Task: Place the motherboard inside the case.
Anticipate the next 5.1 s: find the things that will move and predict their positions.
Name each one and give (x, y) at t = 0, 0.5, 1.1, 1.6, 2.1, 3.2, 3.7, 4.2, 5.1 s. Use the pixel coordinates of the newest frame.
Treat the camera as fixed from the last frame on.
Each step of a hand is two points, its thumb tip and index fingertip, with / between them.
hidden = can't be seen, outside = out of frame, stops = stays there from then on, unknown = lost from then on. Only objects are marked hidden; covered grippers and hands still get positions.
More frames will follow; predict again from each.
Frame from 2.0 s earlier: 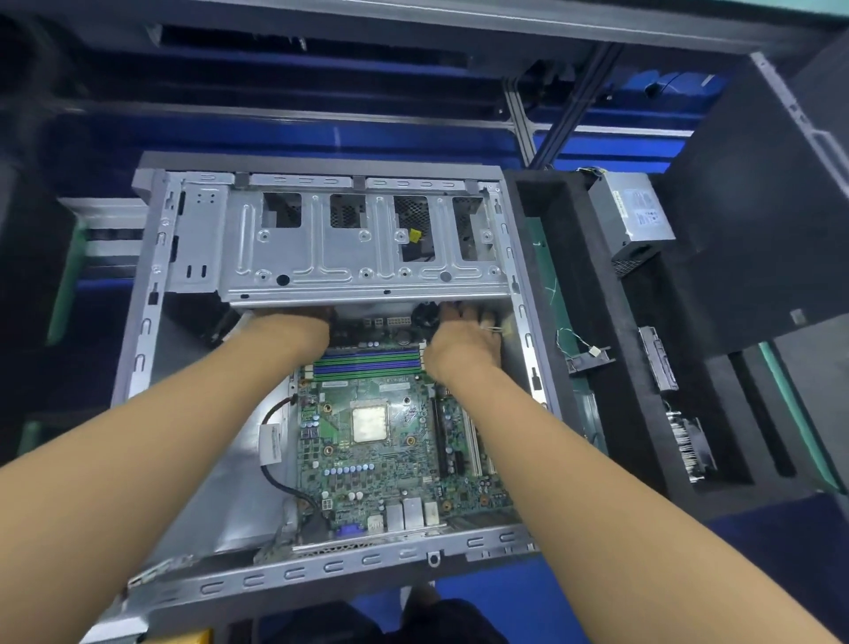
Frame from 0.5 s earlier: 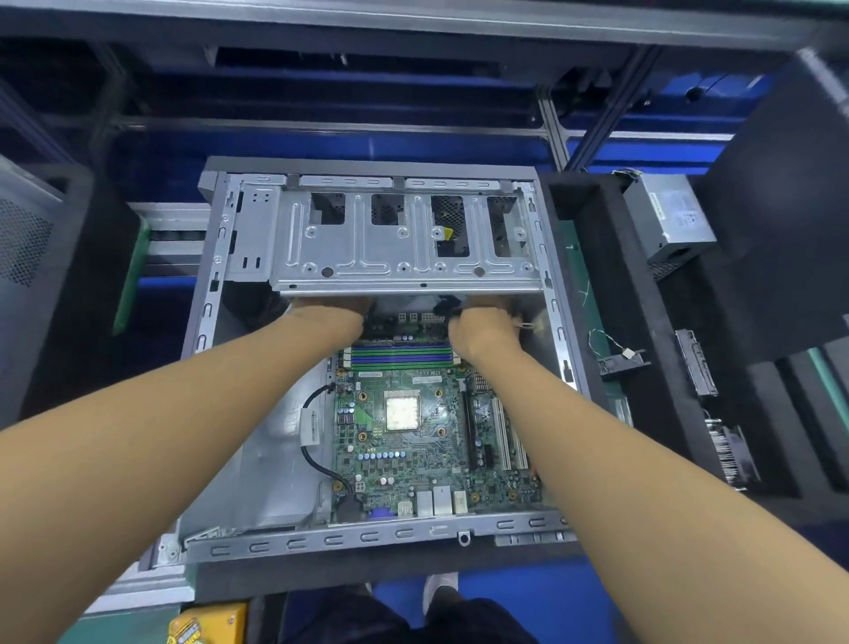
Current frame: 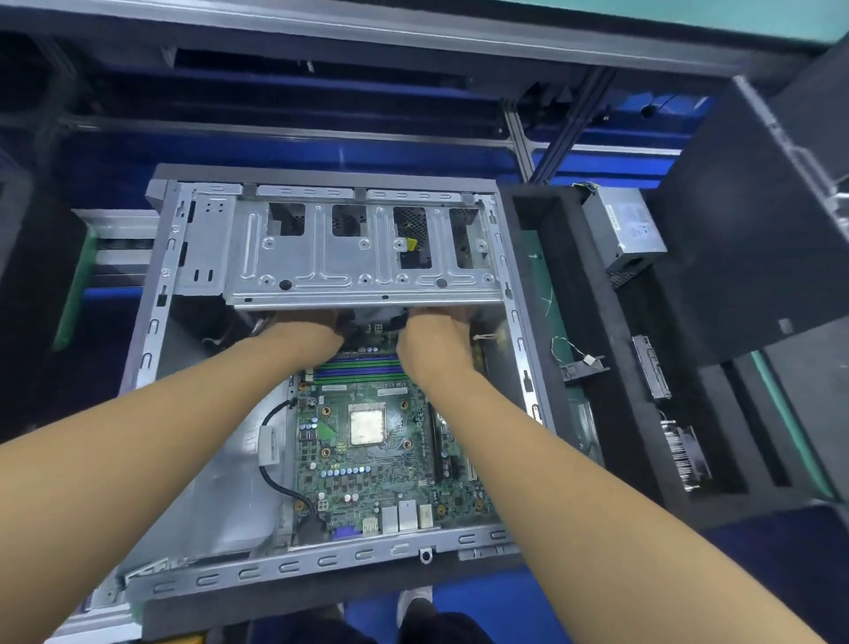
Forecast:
green motherboard: (393, 430) (386, 438) (375, 453) (378, 450) (389, 442) (389, 443) (386, 439) (388, 441) (410, 432)
left hand: (344, 326)/(331, 337) (356, 327)/(355, 331) (358, 324)/(363, 317) unknown
right hand: (408, 332)/(414, 351) (364, 333)/(376, 344) (344, 360)/(362, 328) (354, 377)/(363, 335) (400, 381)/(398, 339) (395, 519)/(425, 507) (418, 494)/(399, 508) (422, 492)/(398, 512) (438, 432)/(448, 443)

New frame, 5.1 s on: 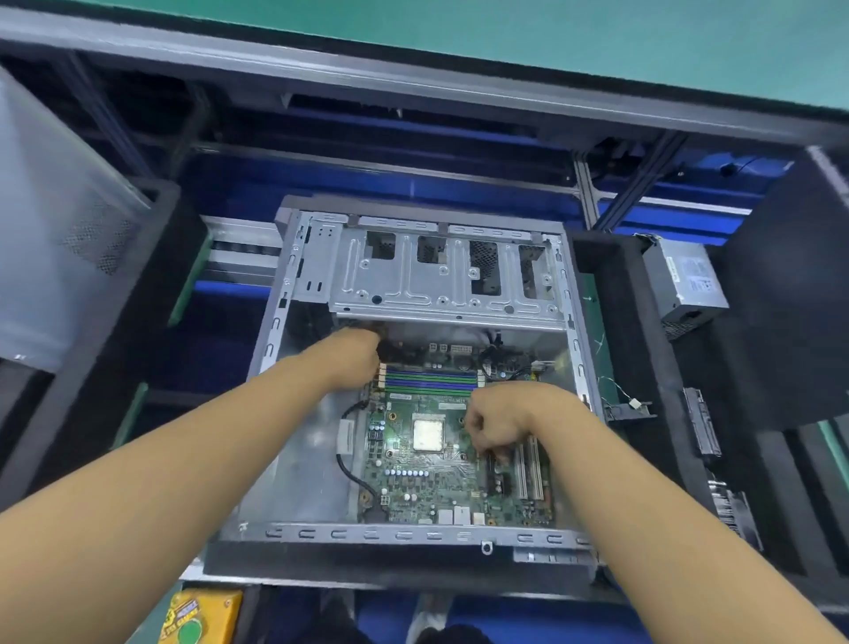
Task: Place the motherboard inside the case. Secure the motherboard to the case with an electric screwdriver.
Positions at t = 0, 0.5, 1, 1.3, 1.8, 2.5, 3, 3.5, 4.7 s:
black cable with white label: (344, 449) (344, 449) (344, 449) (344, 449) (344, 463) (366, 462) stops
left hand: (370, 350)/(369, 359) (370, 358)/(386, 345) (370, 355)/(387, 342) (371, 424)/(363, 381) (325, 418)/(339, 398) (459, 389)/(447, 348) (558, 357)/(543, 378) (530, 350)/(550, 358) outside
right hand: (479, 443)/(487, 454) (451, 499)/(448, 498) (463, 493)/(450, 498) (461, 483)/(449, 490) (461, 481)/(448, 489) (494, 503)/(489, 498) (527, 403)/(525, 408) (547, 399)/(519, 405) outside

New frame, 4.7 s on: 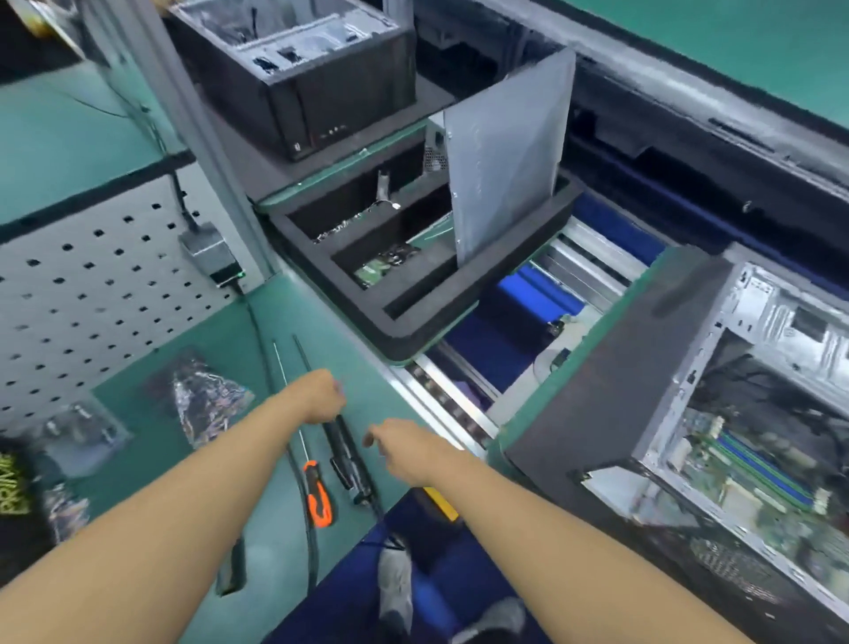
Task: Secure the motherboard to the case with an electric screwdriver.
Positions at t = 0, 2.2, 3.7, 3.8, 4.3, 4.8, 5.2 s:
black electric screwdriver: (345, 454) outside outside outside outside outside outside
left hand: (336, 390)/(338, 401) outside outside outside outside outside outside
right hand: (396, 457)/(372, 441) outside outside outside outside outside outside

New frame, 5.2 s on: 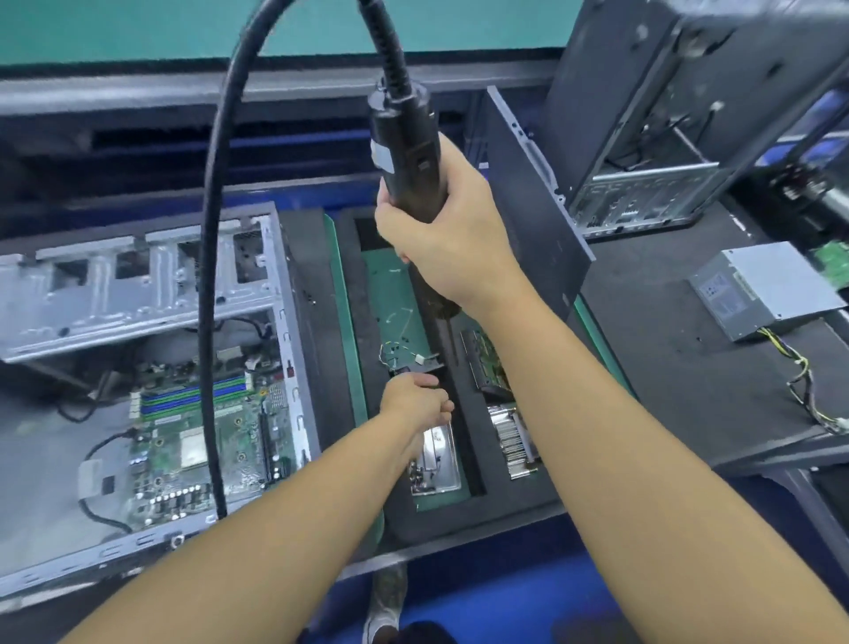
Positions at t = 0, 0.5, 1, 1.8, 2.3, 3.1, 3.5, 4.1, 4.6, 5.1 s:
black electric screwdriver: (419, 199) outside outside outside outside outside outside outside outside outside
small screw: hidden hidden (15, 438) (28, 435) (17, 432) (16, 423) (20, 419) (42, 423) hidden hidden
black cable with white label: (89, 489) (89, 489) (89, 489) (89, 489) (89, 489) (89, 489) (89, 489) (89, 489) (89, 489) (96, 471)
left hand: (440, 399)/(442, 387) (47, 368)/(70, 350) outside/(8, 427) (15, 459)/(41, 433) (10, 458)/(33, 430) (3, 444)/(34, 425) (11, 445)/(32, 419) (36, 439)/(46, 422) (114, 451)/(118, 438) (101, 518)/(118, 504)
right hand: (385, 217)/(395, 199) outside outside outside outside outside outside outside outside outside

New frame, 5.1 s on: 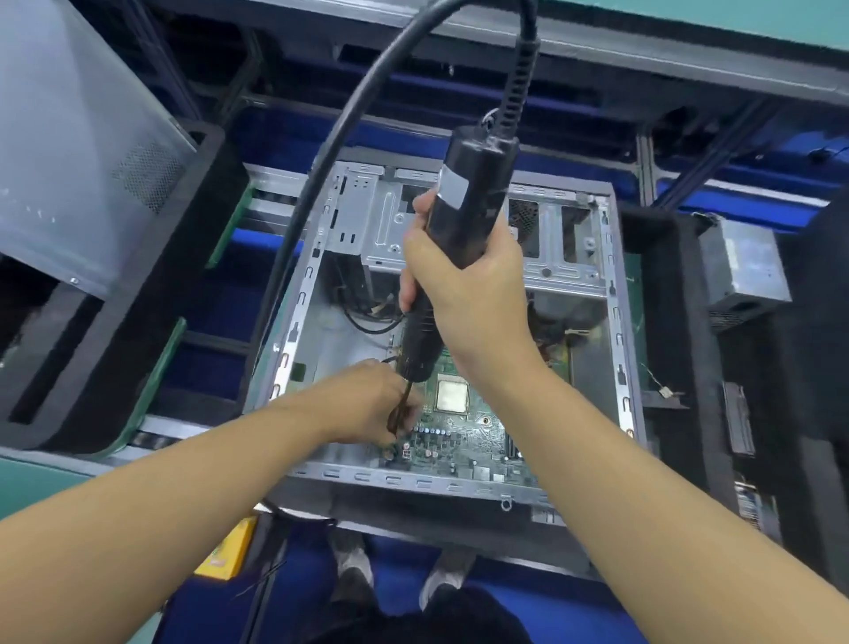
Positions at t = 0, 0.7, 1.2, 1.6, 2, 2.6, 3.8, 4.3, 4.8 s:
black electric screwdriver: (454, 252) (530, 229) (547, 234) (542, 232) (540, 233) (541, 229) (532, 210) (539, 216) (545, 196)
black cable with white label: (376, 394) (383, 362) (392, 359) (385, 361) (385, 363) (384, 437) (362, 410) stops
left hand: (389, 429)/(402, 423) (409, 429)/(399, 422) (400, 428)/(400, 415) (404, 428)/(406, 419) (394, 421)/(400, 422) (390, 419)/(403, 413) (375, 374)/(382, 371) (397, 351)/(397, 345) (398, 349)/(401, 346)
right hand: (406, 237)/(418, 218) (482, 204)/(494, 188) (502, 209)/(514, 198) (498, 208)/(512, 190) (496, 206)/(513, 188) (500, 205)/(514, 184) (489, 184)/(504, 166) (492, 187)/(510, 170) (498, 172)/(515, 153)

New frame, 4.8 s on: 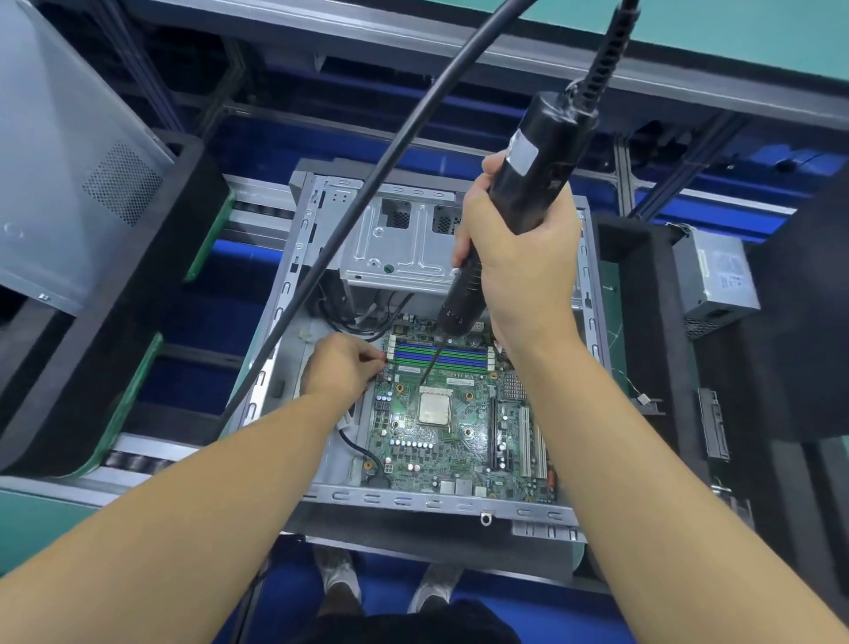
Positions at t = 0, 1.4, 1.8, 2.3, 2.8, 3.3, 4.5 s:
black electric screwdriver: (515, 215) (436, 204) (414, 209) (377, 229) (390, 241) (378, 236) (381, 243)
right hand: (469, 192)/(485, 174) (402, 185)/(413, 172) (377, 194)/(386, 171) (335, 225)/(352, 212) (346, 236)/(359, 216) (333, 236)/(343, 218) (335, 248)/(351, 238)

